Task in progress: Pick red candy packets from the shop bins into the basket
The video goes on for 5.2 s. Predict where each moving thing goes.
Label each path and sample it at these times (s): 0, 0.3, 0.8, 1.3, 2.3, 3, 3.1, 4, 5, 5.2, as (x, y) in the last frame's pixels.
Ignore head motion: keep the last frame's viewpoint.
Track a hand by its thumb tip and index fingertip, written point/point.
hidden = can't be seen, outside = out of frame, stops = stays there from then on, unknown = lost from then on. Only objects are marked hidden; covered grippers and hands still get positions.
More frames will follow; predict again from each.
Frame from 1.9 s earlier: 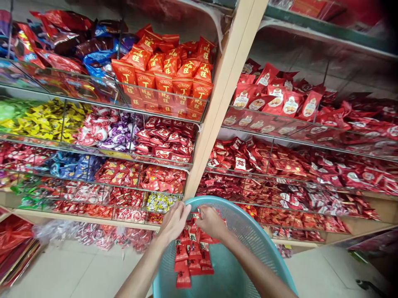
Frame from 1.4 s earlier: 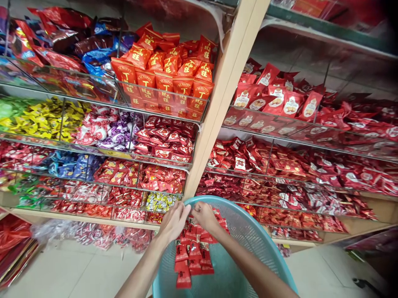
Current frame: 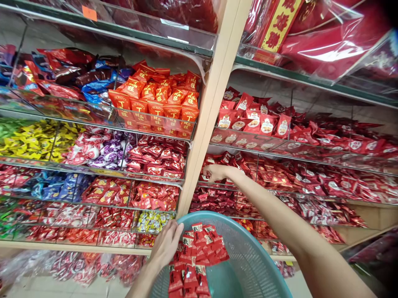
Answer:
teal plastic basket: (219, 269) (220, 270) (219, 267) (220, 269) (220, 270) (219, 268) (219, 269) (220, 270) (222, 275) (222, 277)
right hand: (211, 183)/(205, 177) (220, 165)/(221, 159) unknown

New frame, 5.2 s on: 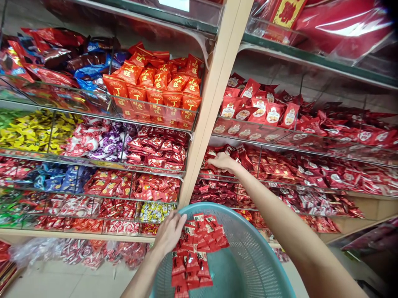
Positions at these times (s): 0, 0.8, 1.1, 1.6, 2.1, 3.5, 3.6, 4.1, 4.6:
teal plastic basket: (222, 263) (221, 264) (221, 261) (221, 261) (219, 260) (220, 265) (219, 266) (221, 269) (230, 280)
left hand: (184, 216)/(186, 218) (183, 216)/(186, 220) (183, 216)/(186, 219) (183, 216)/(186, 220) (184, 215)/(186, 217) (182, 214)/(183, 218) (182, 213)/(184, 217) (182, 213)/(183, 221) (198, 221)/(195, 232)
right hand: (206, 161)/(212, 168) (197, 226)/(197, 219) (192, 221)/(195, 215) (209, 164)/(213, 165) (199, 178)/(200, 167) (190, 231)/(192, 235) (191, 228)/(193, 231) (185, 246)/(190, 239) (246, 224)/(248, 230)

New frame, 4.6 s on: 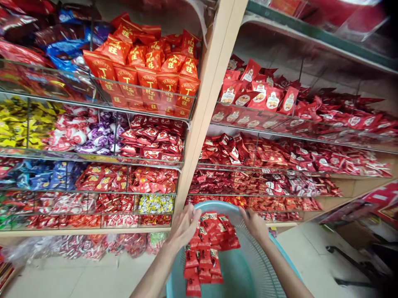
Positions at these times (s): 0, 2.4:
teal plastic basket: (229, 259) outside
left hand: (198, 210)/(196, 219) (198, 222)/(195, 223)
right hand: (242, 209)/(244, 214) outside

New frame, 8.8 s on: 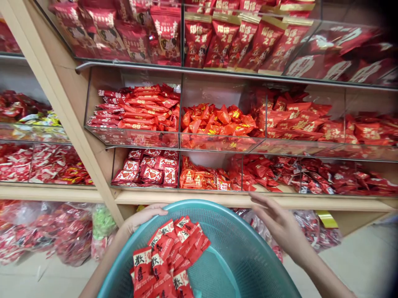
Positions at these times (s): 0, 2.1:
teal plastic basket: (198, 260) (202, 275)
right hand: (251, 208)/(246, 195) (203, 193)/(207, 200)

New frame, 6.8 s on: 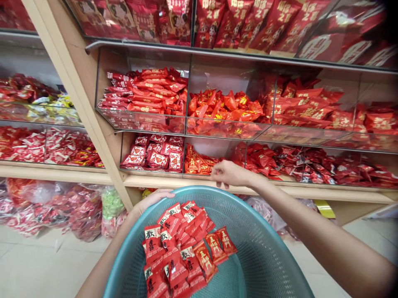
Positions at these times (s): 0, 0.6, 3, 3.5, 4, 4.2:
teal plastic basket: (206, 252) (197, 255) hidden (203, 251) (204, 257) (204, 260)
red candy packet with gold lettering: hidden hidden hidden hidden (220, 166) (214, 235)
right hand: (211, 179)/(214, 183) (189, 162)/(197, 154) (210, 169)/(204, 165) (196, 170)/(205, 162) (211, 174)/(214, 163) (217, 250)/(207, 234)

